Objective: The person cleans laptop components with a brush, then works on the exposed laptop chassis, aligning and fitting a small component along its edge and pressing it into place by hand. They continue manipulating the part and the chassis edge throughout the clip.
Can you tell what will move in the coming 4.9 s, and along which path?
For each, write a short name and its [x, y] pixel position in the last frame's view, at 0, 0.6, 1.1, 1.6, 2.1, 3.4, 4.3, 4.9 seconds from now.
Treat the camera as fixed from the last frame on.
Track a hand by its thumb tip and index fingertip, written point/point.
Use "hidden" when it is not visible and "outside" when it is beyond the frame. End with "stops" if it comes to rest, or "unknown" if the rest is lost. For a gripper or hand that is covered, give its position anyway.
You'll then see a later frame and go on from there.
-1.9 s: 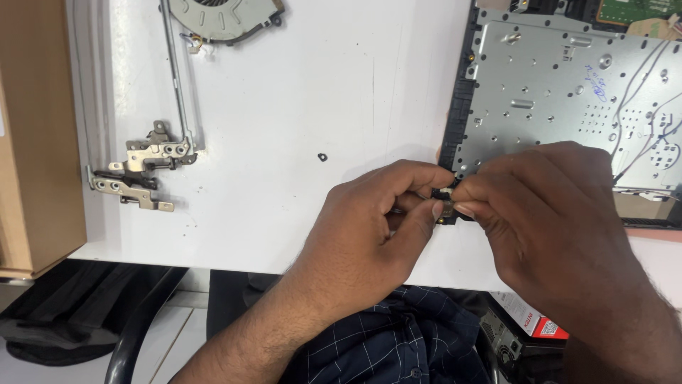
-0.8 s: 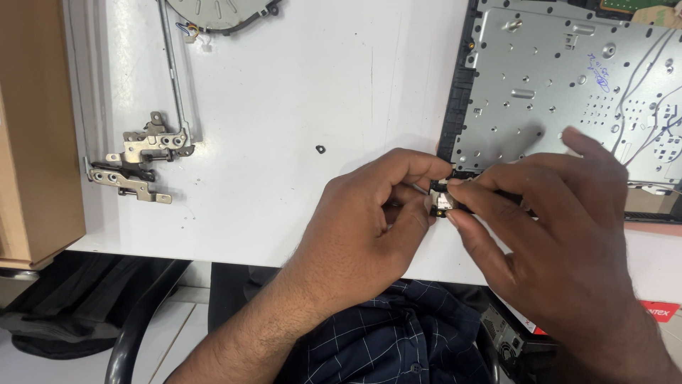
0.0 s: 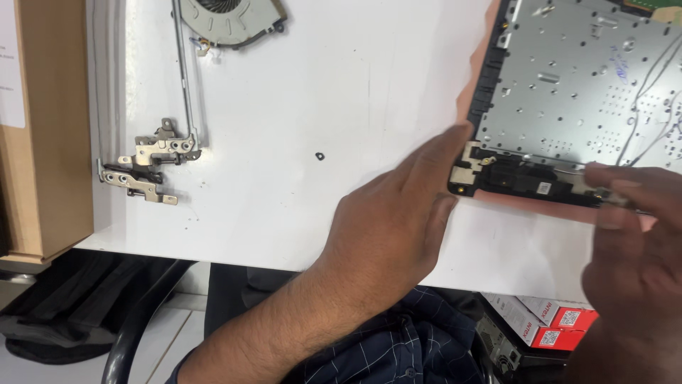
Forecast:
laptop chassis with silver keyboard backplate: [591, 85] [610, 92] [617, 95] stops
small silver metal plate: [607, 195] [456, 176] [444, 185] [439, 187] [438, 189] [448, 185] [438, 187] [442, 185]
left hand: [463, 200]/[457, 119] [415, 190]/[438, 138] [424, 213]/[436, 150] [429, 211]/[436, 148] [428, 189]/[433, 141] [432, 189]/[428, 138] [428, 192]/[432, 148] [430, 196]/[436, 167]
right hand: [596, 216]/[604, 207] [473, 181]/[471, 178] [470, 196]/[456, 185] [462, 198]/[456, 186] [459, 204]/[451, 187] [463, 180]/[469, 180] [462, 188]/[464, 198] [471, 194]/[468, 194]

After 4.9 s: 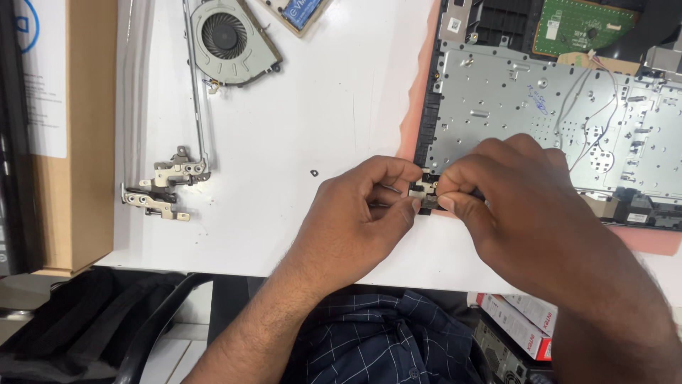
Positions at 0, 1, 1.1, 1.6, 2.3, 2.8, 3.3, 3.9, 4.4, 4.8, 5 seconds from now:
left hand: [414, 205]/[418, 179] [414, 194]/[420, 177] [415, 193]/[421, 178] [415, 190]/[421, 182] [406, 188]/[418, 180] [401, 191]/[418, 179] [405, 217]/[400, 188] [403, 211]/[409, 184] [412, 200]/[413, 187] [420, 195]/[411, 187] [416, 194]/[412, 185]
right hand: [450, 201]/[448, 202] [465, 203]/[449, 190] [467, 201]/[447, 188] [445, 204]/[443, 192] [434, 212]/[433, 199] [440, 210]/[438, 195] [441, 206]/[441, 187] [438, 200]/[436, 187] [444, 201]/[432, 187] [447, 201]/[451, 181] [442, 202]/[444, 191]

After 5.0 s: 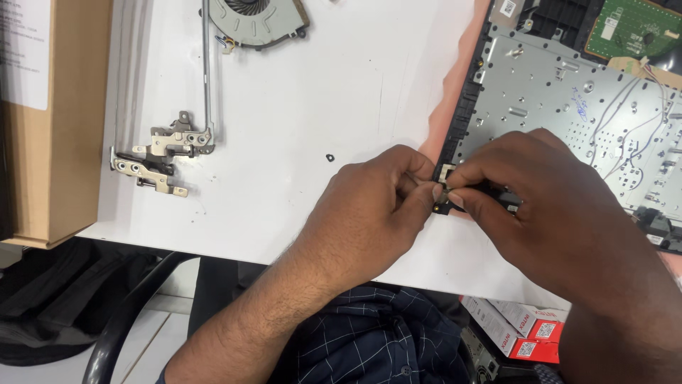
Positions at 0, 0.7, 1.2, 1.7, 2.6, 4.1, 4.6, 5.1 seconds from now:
small silver metal plate: [443, 191] [443, 194] [433, 174] [427, 161] [419, 162] hidden [433, 192] [437, 192]
left hand: [433, 192]/[428, 182] [429, 196]/[426, 184] [429, 178]/[419, 174] [423, 172]/[412, 161] [418, 173]/[407, 159] [428, 168]/[416, 152] [430, 195]/[426, 177] [420, 198]/[423, 179]
right hand: [457, 202]/[460, 191] [460, 203]/[459, 189] [447, 178]/[448, 171] [438, 164]/[444, 159] [442, 154]/[452, 160] [450, 157]/[452, 156] [444, 199]/[451, 199] [453, 188]/[472, 191]

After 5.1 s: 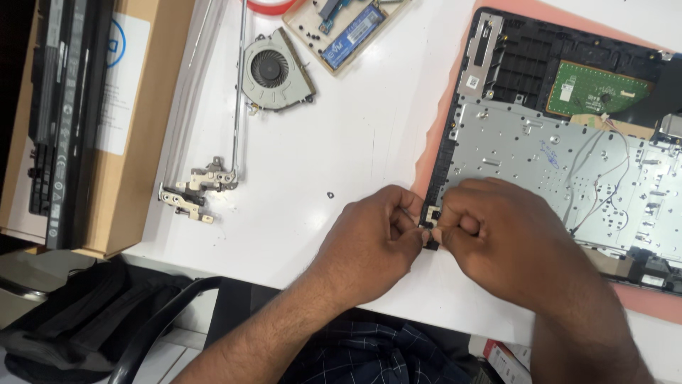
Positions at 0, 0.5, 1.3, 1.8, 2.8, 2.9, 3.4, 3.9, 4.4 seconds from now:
small silver metal plate: [432, 234] [432, 226] [471, 230] [445, 244] stops
left hand: [415, 238]/[419, 221] [423, 229]/[421, 215] [420, 232]/[432, 228] [423, 236]/[435, 227] [430, 236]/[432, 228] [430, 234]/[433, 228] [436, 238]/[431, 226] [433, 238]/[432, 224] [420, 232]/[434, 223]
right hand: [447, 231]/[464, 234] [449, 227]/[466, 235] [485, 250]/[490, 244] [460, 258]/[453, 260] [473, 271]/[455, 256] [474, 270]/[458, 256] [477, 272]/[455, 253] [476, 272]/[451, 250] [465, 262]/[457, 244]

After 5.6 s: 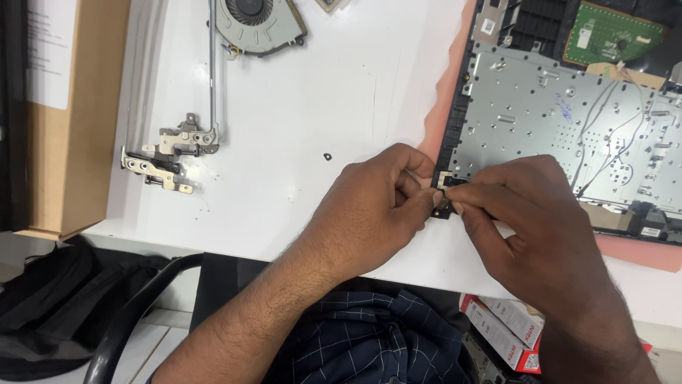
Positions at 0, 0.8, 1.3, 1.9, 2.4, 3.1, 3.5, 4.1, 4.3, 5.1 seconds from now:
laptop chassis with silver keyboard backplate: [584, 119] [584, 119] [584, 119] [584, 119] [584, 119] [584, 119] [584, 119] [588, 121] [584, 123] [562, 132]
small silver metal plate: [442, 199] hidden hidden hidden [435, 187] [435, 191] [433, 193] [436, 199] [434, 202] [444, 202]
left hand: [432, 198]/[428, 181] [399, 164]/[393, 153] [393, 150]/[381, 137] [408, 171]/[390, 174] [426, 185]/[421, 158] [431, 186]/[426, 155] [424, 194]/[423, 157] [429, 203]/[426, 164] [428, 194]/[431, 158] [428, 202]/[437, 148]
right hand: [461, 209]/[454, 193] [429, 190]/[427, 183] [445, 204]/[444, 203] [440, 201]/[429, 189] [452, 210]/[446, 192] [453, 211]/[448, 196] [449, 217]/[444, 197] [445, 233]/[445, 204] [443, 233]/[449, 202] [458, 240]/[456, 219]

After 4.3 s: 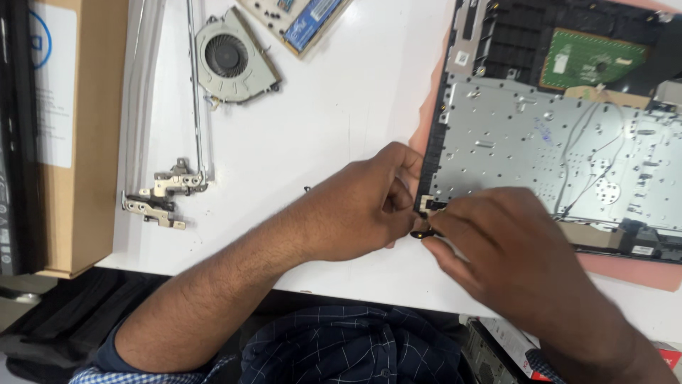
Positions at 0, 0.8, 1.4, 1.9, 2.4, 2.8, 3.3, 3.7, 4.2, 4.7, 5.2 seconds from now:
laptop chassis with silver keyboard backplate: [575, 139] [552, 147] [548, 151] [556, 145] stops
small silver metal plate: [422, 223] [433, 223] [429, 229] [449, 234] [436, 200] [405, 196] [399, 224] [407, 233] [406, 240] [410, 238] [412, 245]
left hand: [415, 216]/[419, 179] [416, 223]/[424, 168] [415, 235]/[422, 176] [430, 238]/[449, 164] [416, 179]/[437, 126] [387, 180]/[415, 124] [375, 202]/[388, 178] [403, 239]/[389, 224] [406, 246]/[406, 227] [398, 238]/[403, 228] [407, 238]/[409, 236]
right hand: [433, 253]/[437, 223] [448, 261]/[444, 240] [445, 271]/[440, 244] [459, 264]/[460, 226] [441, 240]/[447, 202] [408, 223]/[411, 198] [414, 251]/[410, 215] [459, 278]/[452, 238] [478, 262]/[458, 236] [463, 253]/[461, 206] [432, 269]/[435, 236]

